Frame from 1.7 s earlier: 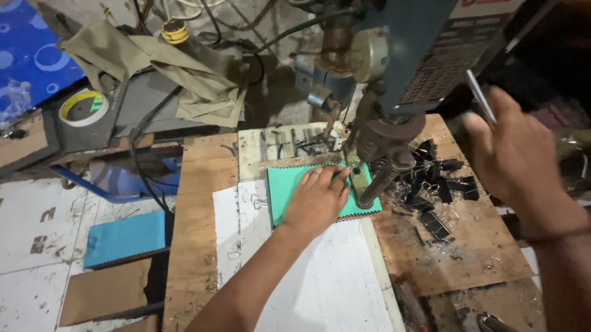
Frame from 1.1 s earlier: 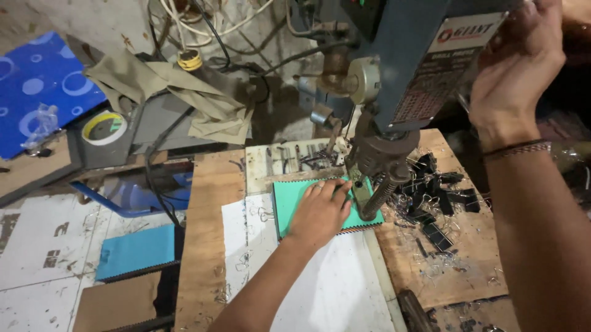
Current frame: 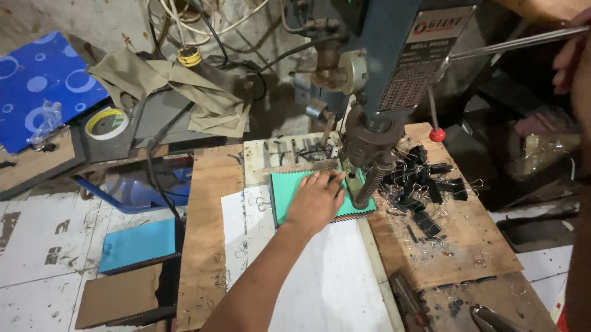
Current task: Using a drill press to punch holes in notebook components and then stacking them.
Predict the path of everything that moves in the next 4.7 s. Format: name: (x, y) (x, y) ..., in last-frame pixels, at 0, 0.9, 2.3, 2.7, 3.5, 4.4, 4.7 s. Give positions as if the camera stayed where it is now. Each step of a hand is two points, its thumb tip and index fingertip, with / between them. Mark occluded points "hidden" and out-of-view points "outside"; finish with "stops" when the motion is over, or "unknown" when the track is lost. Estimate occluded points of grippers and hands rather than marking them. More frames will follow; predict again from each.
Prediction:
drill press feed handle with red knobs: (454, 60) (456, 62) (452, 66) (452, 67) (449, 70) stops
right hand: outside/(569, 26) (510, 112)/(556, 89) (577, 87)/(552, 76) (578, 87)/(548, 84) (583, 101)/(544, 100) (570, 113)/(536, 106) (567, 116)/(534, 107)

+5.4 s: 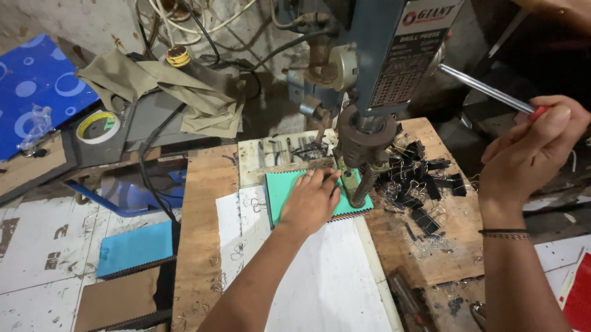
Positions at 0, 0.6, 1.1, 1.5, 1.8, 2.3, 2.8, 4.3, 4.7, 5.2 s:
left hand: (338, 191)/(337, 171) (338, 192)/(338, 172) (318, 193)/(321, 175) (306, 193)/(311, 178) stops
right hand: (562, 115)/(534, 107) (557, 121)/(529, 116) (549, 127)/(523, 121) (541, 128)/(522, 124) (538, 129)/(518, 126) (534, 132)/(516, 125) (531, 133)/(513, 127) (465, 91)/(487, 137) (465, 91)/(478, 134) (454, 81)/(442, 64)

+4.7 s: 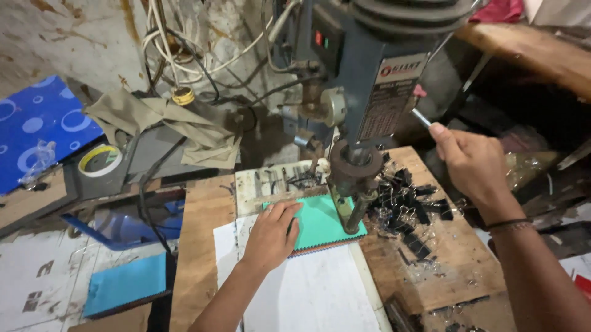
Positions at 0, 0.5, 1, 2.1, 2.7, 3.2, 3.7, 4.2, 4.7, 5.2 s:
drill press feed handle with red knobs: (418, 111) (417, 107) (419, 99) (420, 97) stops
right hand: (438, 126)/(453, 163) (427, 118)/(417, 102) (447, 91)/(426, 41) outside unknown

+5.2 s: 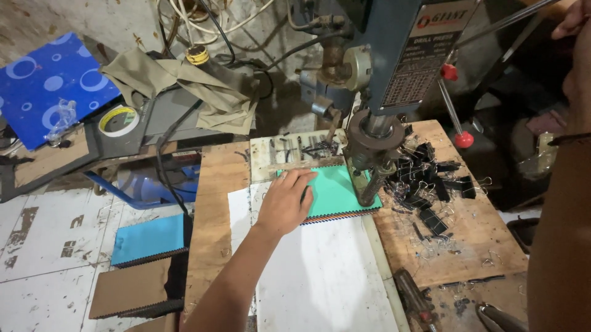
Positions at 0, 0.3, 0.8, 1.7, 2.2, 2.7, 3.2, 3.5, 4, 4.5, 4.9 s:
drill press feed handle with red knobs: (452, 59) (452, 58) (452, 56) (451, 52) (451, 49) (451, 45) stops
right hand: outside/(571, 17) outside/(570, 14) outside/(581, 18) outside outside outside outside outside outside stops

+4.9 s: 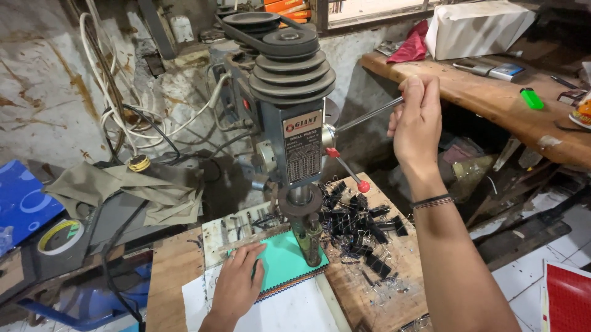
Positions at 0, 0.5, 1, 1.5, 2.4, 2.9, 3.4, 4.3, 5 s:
drill press feed handle with red knobs: (331, 135) (329, 138) (327, 138) (327, 139) (326, 141) (324, 141) (342, 132) (351, 136) (346, 140)
right hand: (416, 79)/(404, 95) (420, 82)/(411, 94) (423, 82)/(415, 97) (424, 86)/(415, 98) (429, 104)/(418, 111) (432, 114)/(422, 118) (355, 36)/(356, 47) (346, 112)/(341, 110) (350, 158)/(345, 163)

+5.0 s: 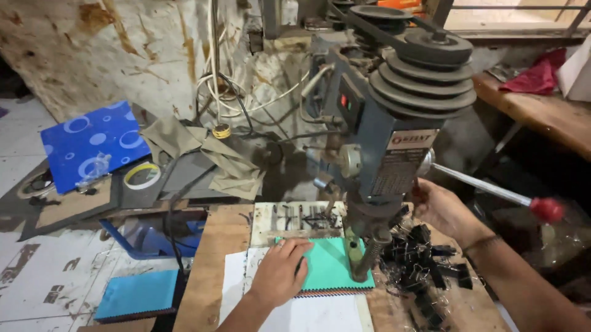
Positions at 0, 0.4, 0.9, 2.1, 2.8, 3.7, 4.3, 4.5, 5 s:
swatch stack with green and blue covers: (323, 265) (318, 264) (318, 261) outside outside outside outside outside outside
left hand: (306, 256)/(312, 243) (307, 263)/(310, 245) (304, 284)/(318, 264) outside outside outside outside outside outside
right hand: (420, 182)/(414, 186) (451, 226)/(437, 220) outside outside outside outside outside outside outside

